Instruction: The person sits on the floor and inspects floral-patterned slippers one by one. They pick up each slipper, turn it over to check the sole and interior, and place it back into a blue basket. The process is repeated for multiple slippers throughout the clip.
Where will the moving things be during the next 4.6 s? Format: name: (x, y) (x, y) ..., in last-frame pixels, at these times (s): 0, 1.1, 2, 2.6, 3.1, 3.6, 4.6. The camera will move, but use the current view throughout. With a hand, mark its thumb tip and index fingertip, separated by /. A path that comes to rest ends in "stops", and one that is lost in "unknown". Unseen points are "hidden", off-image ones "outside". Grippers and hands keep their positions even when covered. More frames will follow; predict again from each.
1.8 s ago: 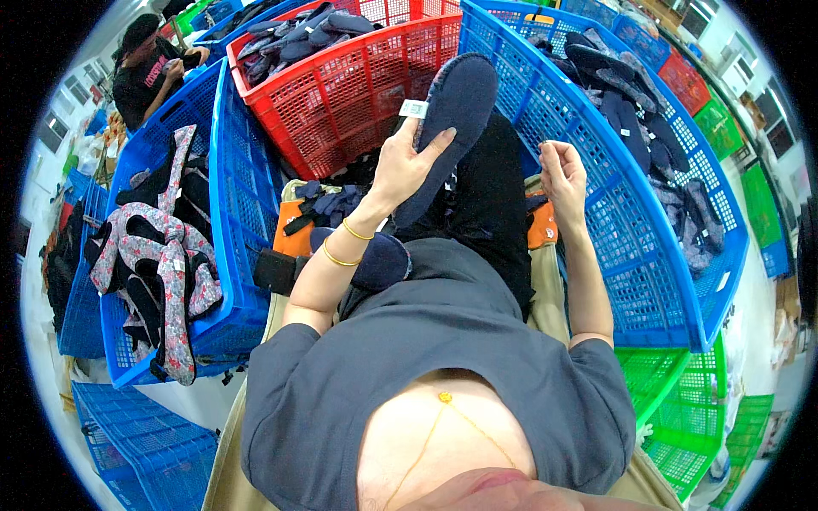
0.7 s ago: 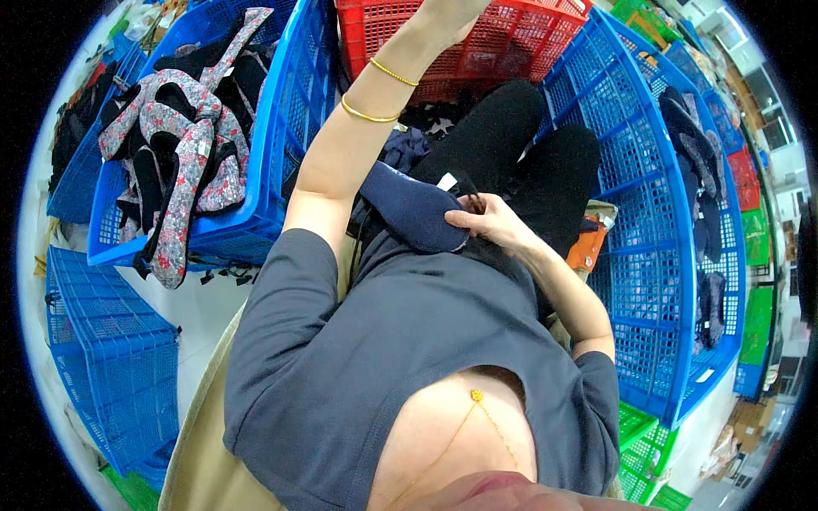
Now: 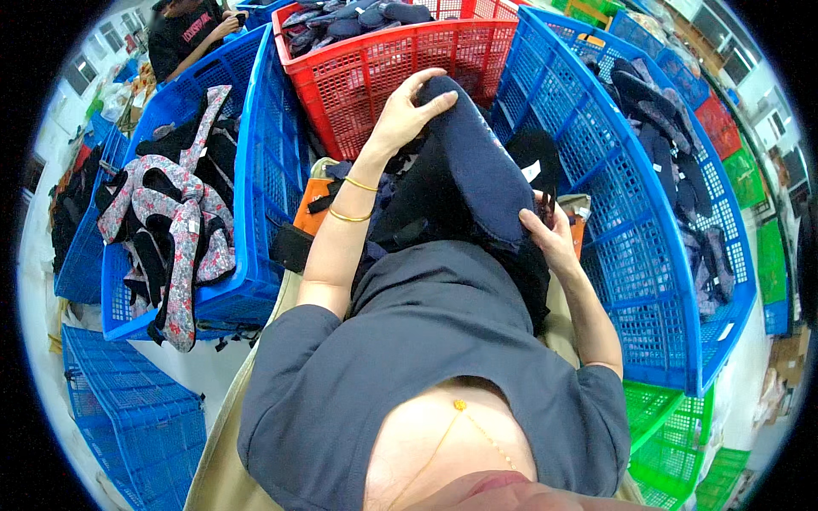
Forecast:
navy-soled floral slipper: (478, 160) (484, 162) (502, 195) (506, 186) (493, 188) (502, 193) (489, 206)
small dark thread snips: (546, 208) (548, 202) (560, 211) hidden hidden (598, 200) (537, 183)
navy fabric binding strip: hidden hidden hidden hidden (525, 193) (523, 206) (493, 188)
left hand: (448, 94)/(440, 78) (478, 161)/(477, 127) (490, 202)/(492, 171) (487, 201)/(489, 168) (487, 205)/(502, 197) (486, 205)/(503, 201) (494, 199)/(499, 187)
right hand: (526, 211)/(524, 195) (531, 208)/(536, 188) (540, 216)/(549, 198) (572, 182)/(571, 184) (553, 190)/(549, 187) (566, 204)/(564, 177) (510, 196)/(513, 186)

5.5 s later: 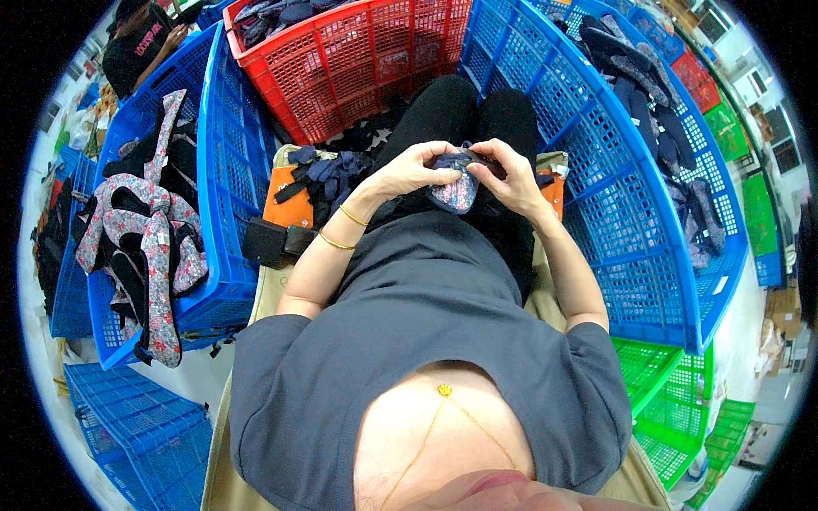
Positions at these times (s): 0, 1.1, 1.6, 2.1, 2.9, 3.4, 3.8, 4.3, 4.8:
navy-soled floral slipper: (454, 181) (461, 170) (459, 177) (468, 175) (461, 169) (465, 168) (469, 171) stops
small dark thread snips: (487, 162) (501, 145) (482, 147) (512, 139) hidden hidden hidden hidden hidden
left hand: (460, 176)/(466, 165) (449, 157)/(458, 147) (455, 154)/(447, 149) (462, 157)/(463, 158) (463, 142)/(465, 144) (459, 135)/(468, 138) (460, 143)/(467, 147) stops
right hand: (472, 169)/(474, 151) (491, 152)/(492, 142) (470, 165)/(468, 136) (484, 153)/(483, 146) (460, 163)/(484, 153) (448, 157)/(475, 143) (451, 164)/(469, 151) (454, 169)/(474, 163) (453, 168)/(476, 161)

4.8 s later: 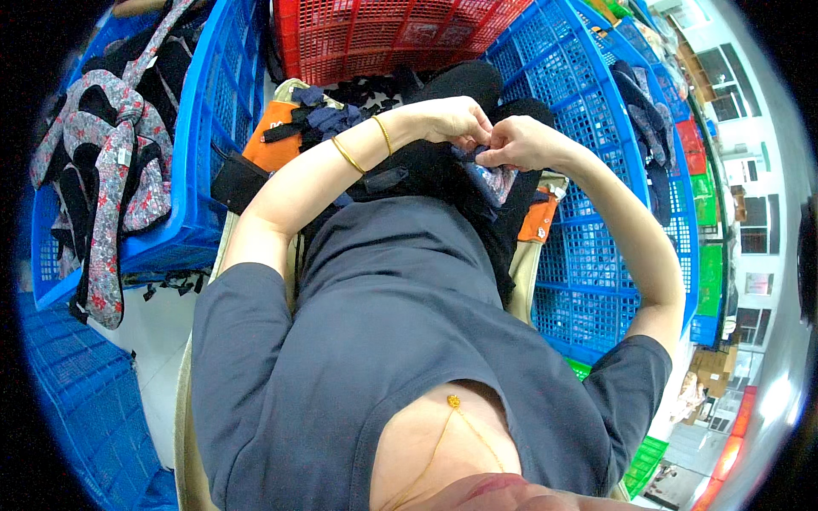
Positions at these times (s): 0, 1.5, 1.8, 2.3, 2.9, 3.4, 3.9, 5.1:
navy-soled floral slipper: (488, 176) (493, 166) (491, 168) (490, 171) (523, 131) (518, 137) (479, 138) hidden
small dark thread snips: hidden (545, 166) (533, 158) (553, 148) hidden hidden (538, 132) (689, 214)
navy fabric binding strip: hidden (506, 130) (518, 135) (506, 82) hidden hidden hidden hidden
left hand: (492, 142)/(493, 147) (512, 139)/(521, 132) (514, 131)/(530, 130) (511, 94)/(519, 86) (480, 108)/(474, 110) (488, 133)/(495, 128) (466, 113)/(485, 114) outside
right hand: (480, 164)/(501, 164) (535, 173)/(547, 156) (518, 162)/(531, 146) (550, 156)/(554, 148) (528, 159)/(495, 163) (513, 160)/(525, 141) (534, 145)/(544, 127) (688, 192)/(665, 176)

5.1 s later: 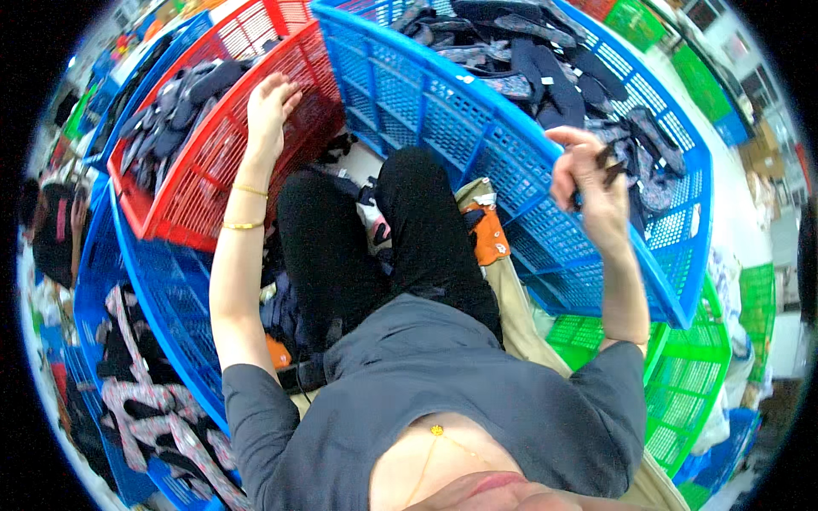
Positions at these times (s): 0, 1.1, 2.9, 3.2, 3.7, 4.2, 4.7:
small dark thread snips: (608, 166) hidden hidden hidden (494, 97) (489, 104) (495, 106)
bunch of floral slippers: hidden (475, 53) (451, 94) (463, 92) (456, 104) stops
left hand: (282, 84)/(281, 76) (434, 99)/(431, 78) (412, 62)/(404, 74) (423, 97)/(396, 110) (422, 111)/(403, 126) (434, 108)/(416, 130) (433, 108)/(419, 131)
right hand: (586, 145)/(548, 138) (544, 76)/(559, 76) (509, 117)/(515, 122) (517, 90)/(508, 95) (492, 91)/(487, 107) (486, 102)/(479, 114) (490, 104)/(478, 109)

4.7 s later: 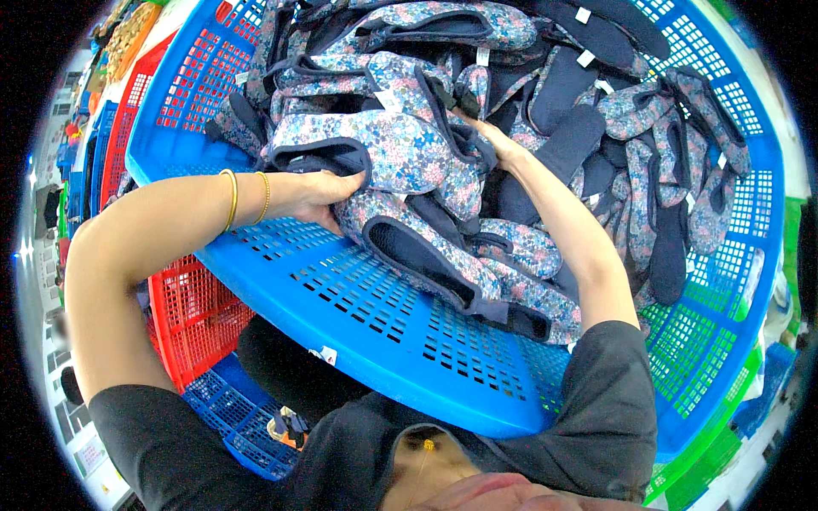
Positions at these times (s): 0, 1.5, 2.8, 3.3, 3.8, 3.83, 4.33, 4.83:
bunch of floral slippers: (396, 160) (422, 156) (462, 150) (629, 278) (377, 446) (375, 441) (382, 427) (398, 434)
floral slipper with navy heel strip: hidden hidden hidden hidden hidden hidden (390, 442) (395, 474)
left hand: (365, 173)/(364, 197) (411, 156)/(383, 163) (452, 159)/(431, 129) outside/(709, 338) (386, 474)/(383, 451) (389, 470)/(386, 447) (401, 472)/(402, 456) (374, 476)/(365, 471)
right hand: (456, 112)/(441, 115) (533, 219)/(511, 219) (573, 229)/(550, 221) (639, 430)/(629, 355) (389, 495)/(380, 459) (386, 488)/(378, 452) (387, 437)/(380, 404) (410, 422)/(393, 404)

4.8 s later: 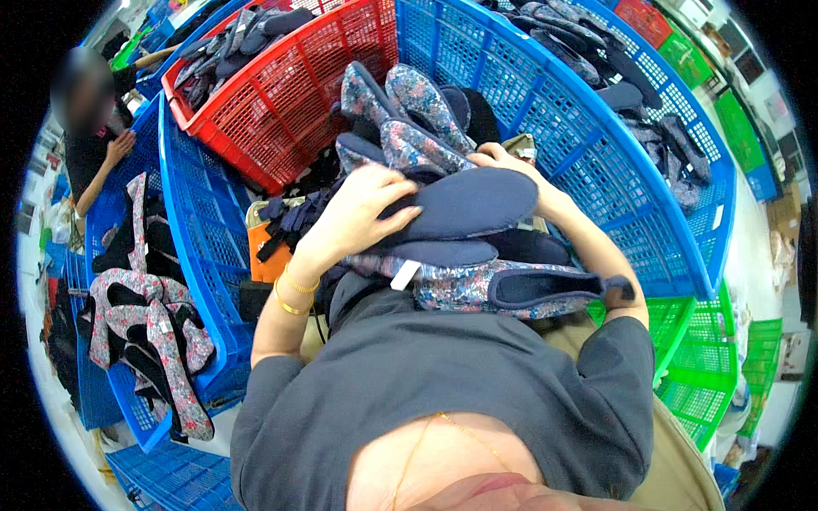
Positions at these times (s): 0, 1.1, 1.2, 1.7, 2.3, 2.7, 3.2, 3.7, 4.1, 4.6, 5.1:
small dark thread snips: hidden hidden hidden hidden (451, 143) (483, 120) (459, 146) (463, 149) (430, 140) (418, 155) (437, 164)
bunch of floral slippers: (447, 211) (427, 249) stops
floral slipper with navy heel strip: (454, 207) (438, 252) (441, 250) (409, 166) (385, 64) (431, 88) (408, 113) (402, 122) (393, 129) (400, 131) (405, 131)
left hand: (415, 215)/(415, 192) (347, 301)/(373, 251) (354, 301)/(372, 247) (408, 153)/(407, 146) (354, 30)/(391, 28) (329, 89)/(344, 83) (407, 187)/(409, 157) (384, 171)/(387, 156) (367, 154)/(361, 146) (391, 145)/(386, 136) (406, 154)/(412, 148)
right hand: (476, 187)/(468, 163) (476, 282)/(462, 260) (512, 181)/(508, 182) (547, 157)/(550, 163) (432, 95)/(417, 108) (450, 134)/(464, 139) (435, 163)/(445, 155) (441, 162)/(446, 132) (432, 155)/(434, 123) (419, 170)/(424, 142) (442, 181)/(447, 156)

